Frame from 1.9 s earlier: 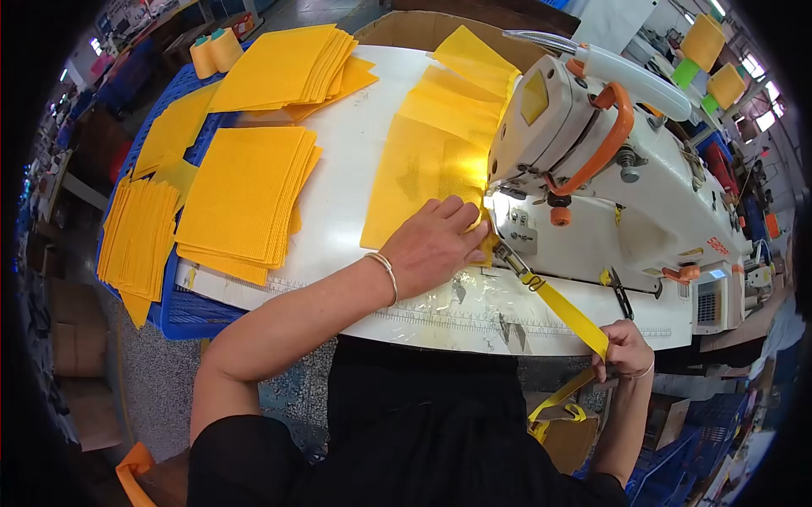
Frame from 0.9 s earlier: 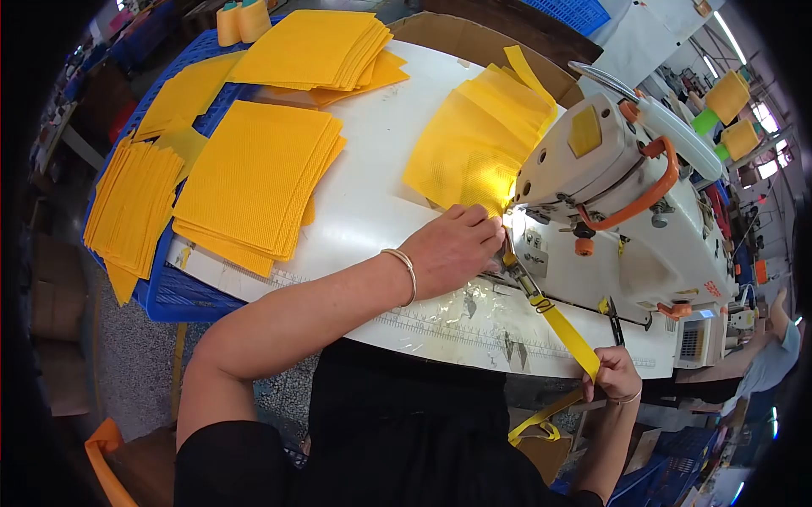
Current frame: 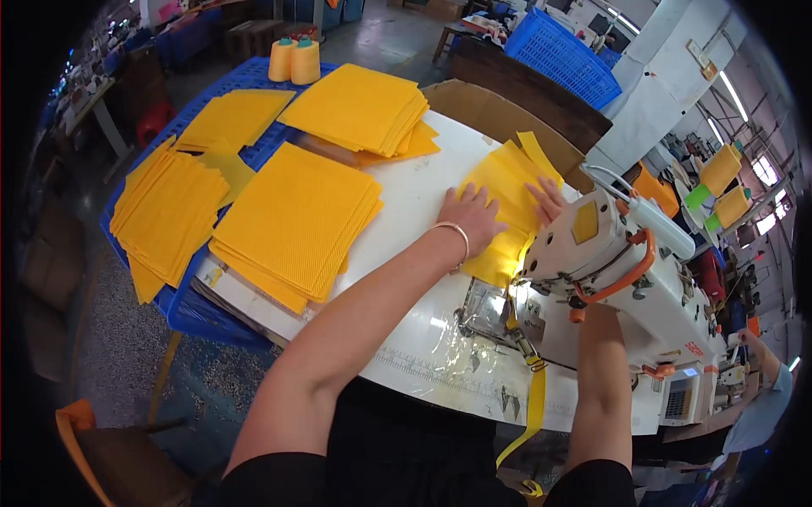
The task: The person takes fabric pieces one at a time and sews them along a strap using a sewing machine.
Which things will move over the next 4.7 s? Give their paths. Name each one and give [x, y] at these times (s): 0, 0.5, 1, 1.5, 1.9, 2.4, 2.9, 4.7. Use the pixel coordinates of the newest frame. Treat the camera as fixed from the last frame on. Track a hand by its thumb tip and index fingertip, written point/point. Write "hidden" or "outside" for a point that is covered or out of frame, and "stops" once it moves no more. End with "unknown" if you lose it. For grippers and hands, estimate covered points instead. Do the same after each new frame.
yellow mesh fabric piece: [510, 181] [534, 177] [518, 183] [501, 212] [504, 220] [498, 202] [502, 214] [514, 192]
left hand: [496, 230]/[489, 209] [503, 225]/[496, 201] [486, 181]/[487, 163] [510, 157]/[515, 148] [487, 207]/[486, 201] [484, 166]/[491, 162] [504, 163]/[503, 161] [317, 204]/[317, 200]
right hand: [578, 207]/[563, 180] [563, 207]/[564, 188] [547, 183]/[550, 181] [537, 195]/[537, 178] [524, 178]/[523, 173] [510, 171]/[511, 164] [504, 175]/[503, 164] [558, 351]/[558, 338]

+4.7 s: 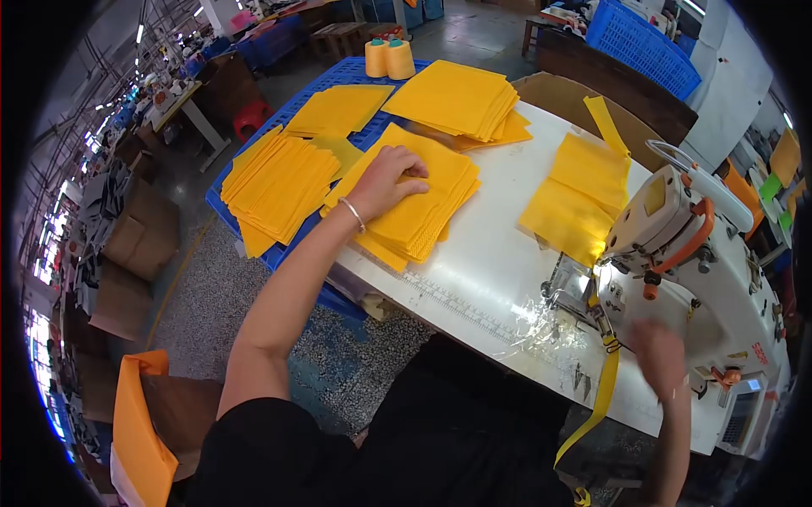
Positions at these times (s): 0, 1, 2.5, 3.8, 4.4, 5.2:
yellow strap: [606, 383] [606, 383] [626, 380] stops
yellow mesh fabric piece: [406, 185] [285, 93] [529, 306] [547, 263] [562, 230] [571, 208]
left hand: [422, 179]/[421, 177] [313, 94]/[306, 78] [573, 313]/[583, 278] [582, 305]/[590, 285] [577, 307]/[586, 288] [576, 305]/[581, 282]
right hand: [633, 336]/[635, 324] [441, 222]/[407, 195] [634, 415]/[624, 422] [645, 428]/[637, 428] [643, 428]/[636, 427] [639, 425]/[633, 425]

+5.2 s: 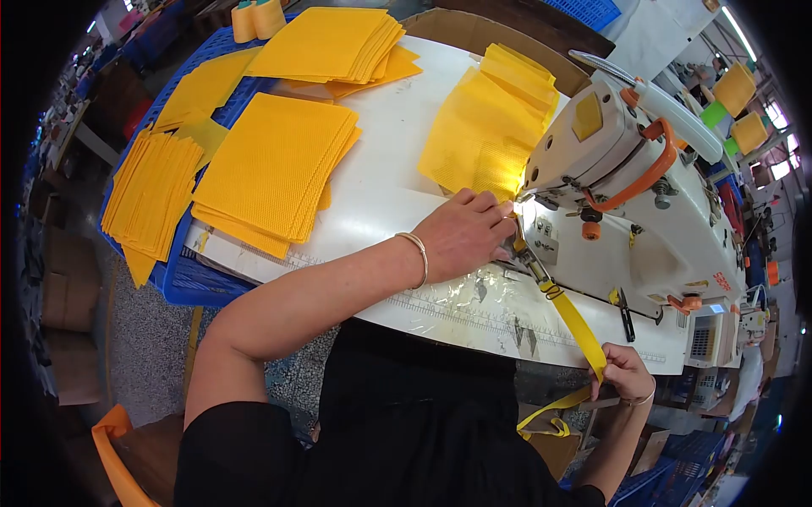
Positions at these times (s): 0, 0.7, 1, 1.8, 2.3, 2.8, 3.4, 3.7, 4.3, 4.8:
yellow strap: [579, 330] [513, 404] [513, 404] [513, 404] [569, 319] [573, 320] [576, 321] [579, 326] stops
yellow mesh fabric piece: [272, 165] [268, 161] [267, 156] [430, 262] [441, 262] [443, 258] [453, 243] [461, 218] [463, 187] [468, 165]
left hand: [500, 253]/[501, 226] [296, 156]/[295, 148] [262, 125]/[266, 126] [485, 264]/[491, 229] [500, 259]/[499, 224] [505, 251]/[498, 222] [507, 251]/[505, 228] [505, 256]/[511, 232] [504, 252]/[512, 233] [500, 250]/[506, 230]
right hand: [602, 371]/[595, 370] [476, 331]/[466, 301] [316, 194]/[283, 167] [568, 341]/[569, 320] [576, 334]/[562, 332] [586, 336]/[573, 336] [591, 345]/[579, 348] [598, 359]/[586, 363] [615, 365]/[600, 372] [607, 348]/[595, 356]

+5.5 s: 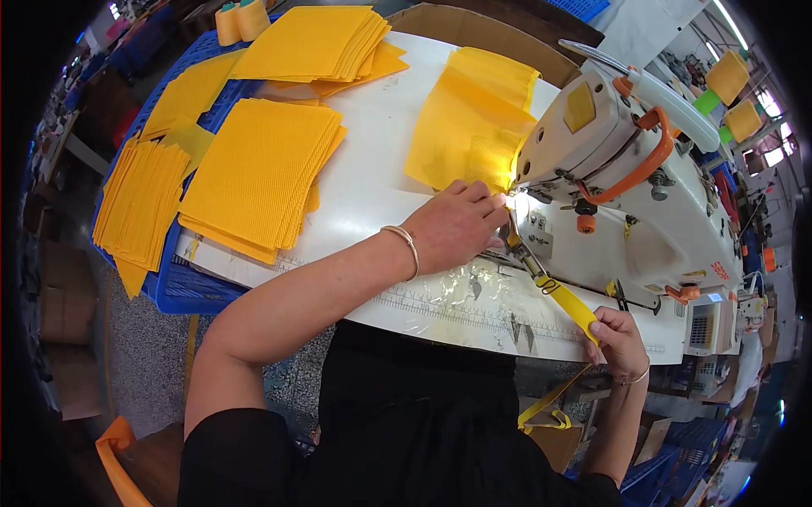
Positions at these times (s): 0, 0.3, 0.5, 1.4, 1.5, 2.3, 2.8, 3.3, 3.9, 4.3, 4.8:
yellow strap: [575, 309] [552, 376] [511, 339] [519, 317] [534, 312] [490, 386] [490, 386] [546, 323] [569, 308] [572, 309] [575, 311]
yellow mesh fabric piece: [258, 170] [258, 170] [258, 170] [258, 170] [258, 170] [255, 160] [399, 247] [428, 255] [435, 258] [442, 255] [444, 236]
left hand: [494, 238]/[497, 215] [556, 367]/[594, 336] [519, 422]/[554, 403] [480, 418]/[519, 409] [377, 334]/[404, 319] [246, 136]/[249, 133] [435, 231]/[429, 228] [477, 266]/[482, 233] [494, 266]/[499, 227] [497, 259]/[504, 221] [495, 248]/[506, 220]
right hand: [590, 326]/[583, 332] [545, 407]/[547, 388] [605, 455]/[610, 440] [662, 461]/[683, 434] [661, 425]/[680, 388] [313, 193]/[280, 165] [372, 339]/[350, 321] [548, 328]/[554, 291] [583, 324]/[569, 318] [591, 324]/[577, 330] [601, 326]/[586, 340]

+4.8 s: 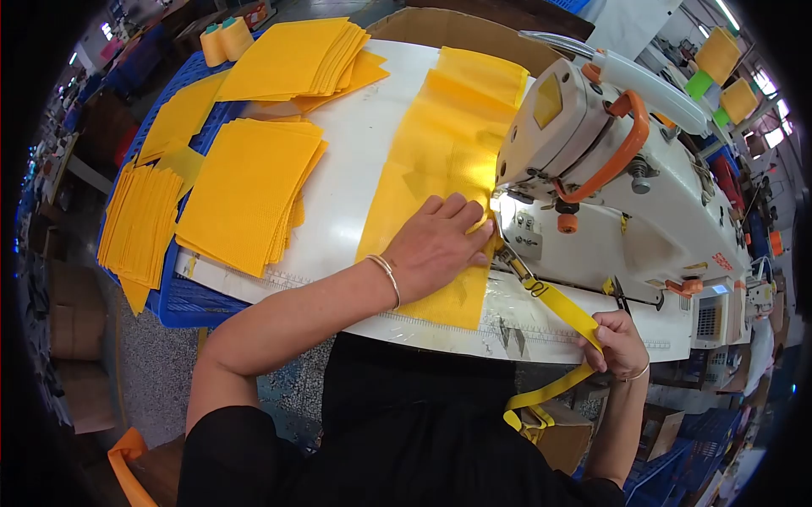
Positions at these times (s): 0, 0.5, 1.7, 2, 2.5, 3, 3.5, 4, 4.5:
yellow strap: [570, 312] [571, 314] [572, 314] [568, 311] [534, 364] [508, 408] [508, 408] [508, 408] [550, 317]
yellow mesh fabric piece: [425, 243] [433, 210] [445, 143] [451, 140] [450, 131] stops
yellow mesh fabric piece: [245, 190] [245, 190] [245, 190] [245, 190] [244, 186] [244, 167] [241, 169] [346, 274] [422, 271]
left hand: [479, 253]/[488, 223] [481, 253]/[490, 229] [481, 247]/[484, 226] [472, 251]/[482, 225] [252, 187]/[251, 182] [216, 160]/[221, 163] [216, 157]/[222, 161] [308, 189]/[306, 182] [456, 262]/[458, 236]
right hand: [594, 328]/[580, 342] [600, 329]/[584, 346] [600, 332]/[585, 347] [593, 332]/[582, 344] [505, 346]/[500, 318] [294, 220]/[255, 195] [260, 185]/[246, 160] [322, 333]/[299, 314] [548, 332]/[544, 310]

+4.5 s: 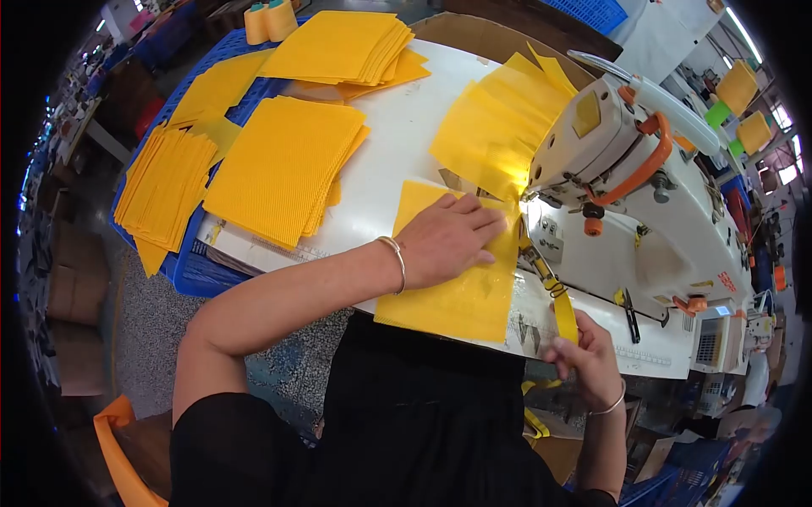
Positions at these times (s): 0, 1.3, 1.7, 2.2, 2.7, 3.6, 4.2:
yellow strap: [565, 319] [577, 320] [578, 320] [582, 320] [584, 319] [574, 319] [568, 350]
yellow mesh fabric piece: [450, 262] [449, 249] [454, 231] [462, 198] [469, 168] [477, 144] [481, 143]
left hand: [485, 255]/[488, 232] [506, 247]/[511, 216] [508, 253]/[517, 224] [509, 257]/[514, 232] [502, 256]/[511, 232] [503, 258]/[522, 228] [302, 166]/[296, 165]
right hand: [565, 330]/[562, 310] [592, 334]/[577, 340] [597, 342]/[586, 351] [602, 344]/[588, 354] [603, 342]/[592, 352] [598, 340]/[587, 350] [561, 345]/[569, 323]

